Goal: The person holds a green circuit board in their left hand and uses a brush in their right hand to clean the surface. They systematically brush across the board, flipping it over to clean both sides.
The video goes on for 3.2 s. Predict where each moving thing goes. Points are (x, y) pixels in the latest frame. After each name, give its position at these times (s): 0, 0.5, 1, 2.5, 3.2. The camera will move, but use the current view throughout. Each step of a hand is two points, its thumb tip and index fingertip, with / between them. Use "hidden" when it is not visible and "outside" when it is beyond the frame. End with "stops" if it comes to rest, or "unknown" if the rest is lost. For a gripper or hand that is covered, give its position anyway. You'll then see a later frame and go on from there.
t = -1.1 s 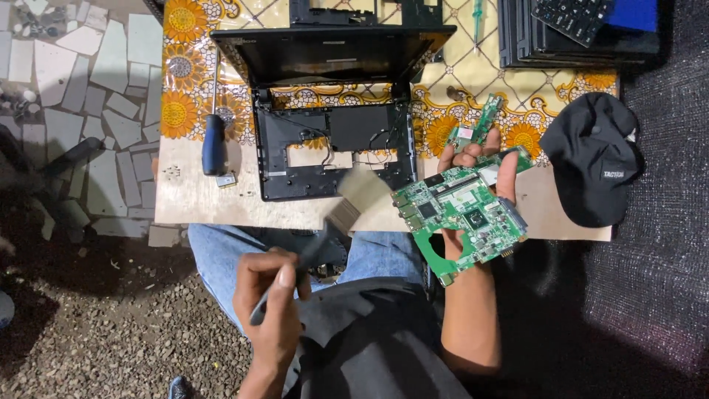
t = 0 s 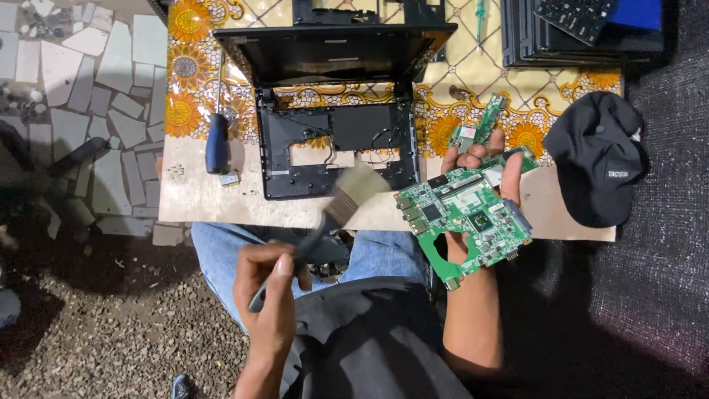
paintbrush with dark handle: (320, 232) (329, 246) (325, 255) stops
left hand: (284, 265)/(290, 265) (282, 268)/(291, 266) (270, 267)/(283, 270) (278, 280)/(288, 283) (283, 277)/(293, 279)

